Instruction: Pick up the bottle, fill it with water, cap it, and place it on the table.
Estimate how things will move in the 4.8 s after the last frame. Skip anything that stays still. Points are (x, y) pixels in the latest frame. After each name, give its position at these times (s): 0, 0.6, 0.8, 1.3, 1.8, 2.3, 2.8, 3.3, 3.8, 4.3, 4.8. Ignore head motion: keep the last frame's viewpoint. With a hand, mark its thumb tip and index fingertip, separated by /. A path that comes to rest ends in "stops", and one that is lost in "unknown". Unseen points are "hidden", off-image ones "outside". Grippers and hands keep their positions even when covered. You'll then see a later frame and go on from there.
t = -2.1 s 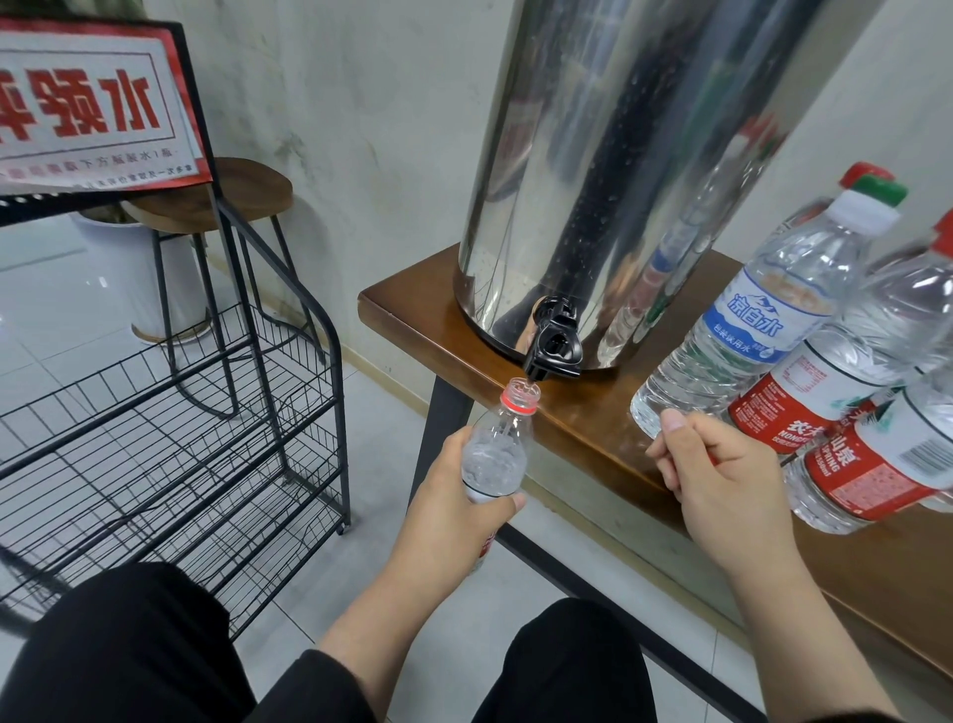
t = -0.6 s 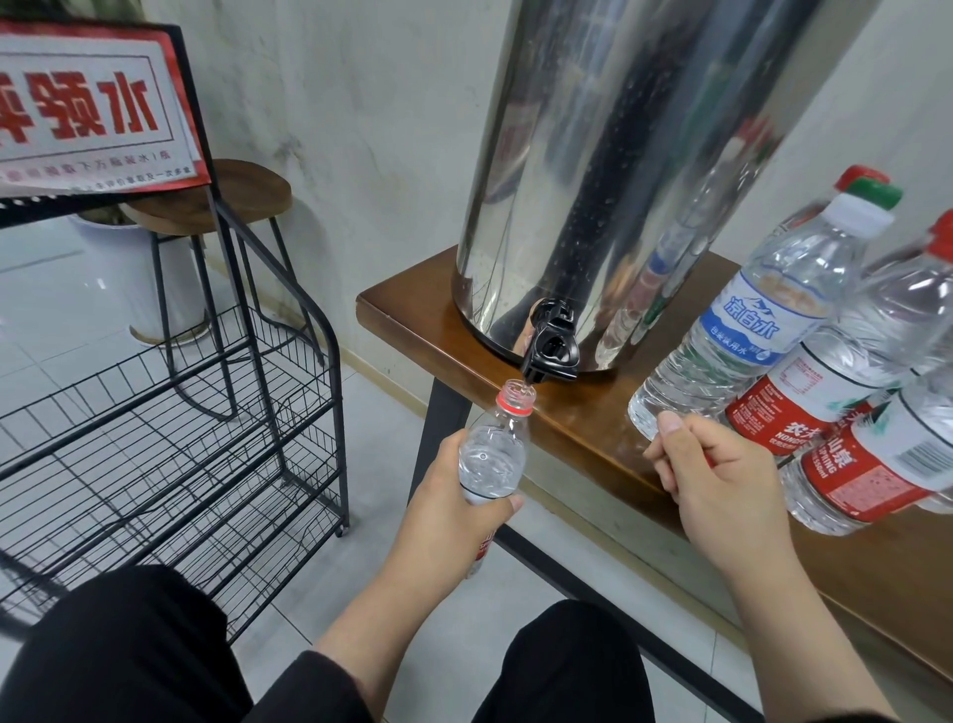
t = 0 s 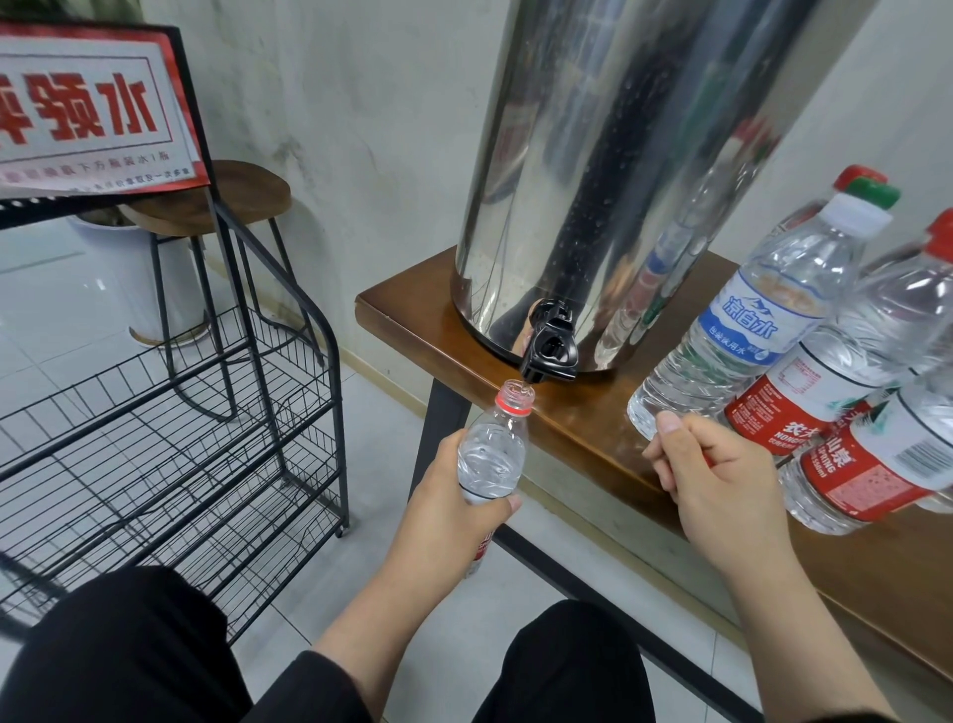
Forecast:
red bottle cap: hidden hidden hidden hidden (706, 423) (614, 377) (613, 373) (613, 368) (607, 380) (601, 380) (633, 371)
right hand: (663, 418)/(654, 471) (663, 418)/(654, 471) (663, 416)/(655, 471) (664, 415)/(654, 470) (649, 384)/(628, 373) (547, 356)/(531, 316) (559, 345)/(532, 312) (558, 346)/(527, 310) (532, 380)/(521, 308) (536, 378)/(525, 311) (541, 343)/(531, 303)

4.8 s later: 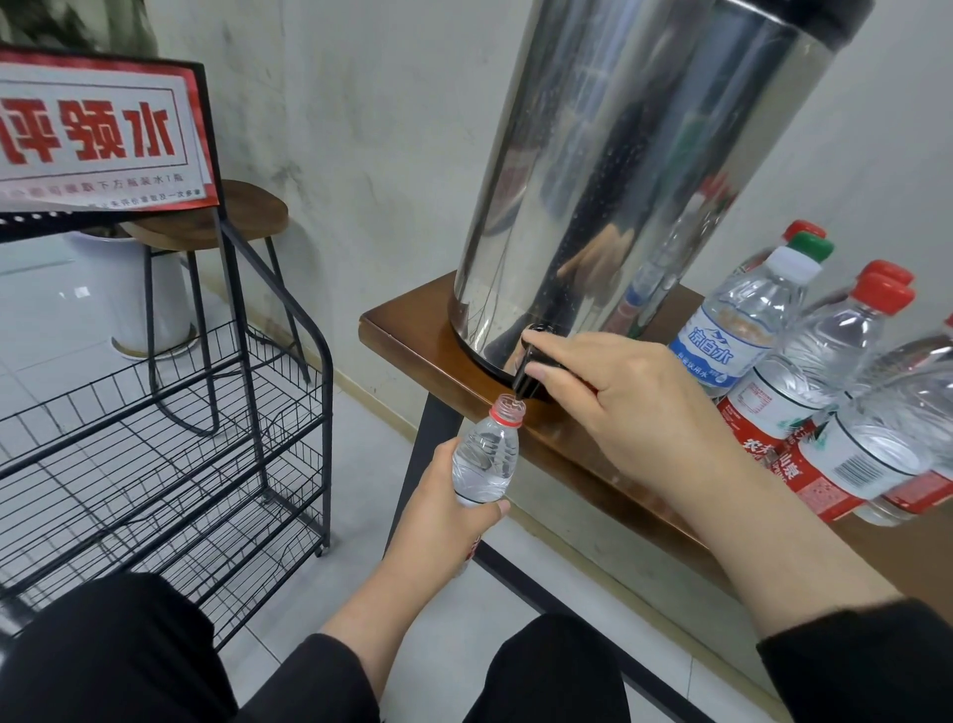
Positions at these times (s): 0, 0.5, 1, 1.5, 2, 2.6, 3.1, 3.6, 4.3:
clear plastic bottle with red and white label: (479, 486) (481, 488) (481, 546) (496, 555) (485, 551) (487, 563) (487, 553) (515, 545) outside
red bottle cap: (612, 388) (644, 379) (611, 456) (569, 460) (544, 458) (550, 445) (558, 427) (826, 424) outside
black dispenser tap lever: (541, 358) (564, 318) stops
left hand: (505, 503)/(477, 442) (507, 506)/(481, 444) (514, 577)/(496, 496) (528, 590)/(513, 498) (520, 584)/(511, 495) (513, 599)/(516, 504) (520, 589)/(511, 489) (558, 573)/(544, 475) outside
right hand: (534, 362)/(525, 327) (668, 319)/(610, 332) (582, 470)/(574, 420) (542, 492)/(533, 441) (544, 486)/(516, 441) (536, 469)/(528, 449) (527, 434)/(548, 440) (541, 389)/(587, 430) outside

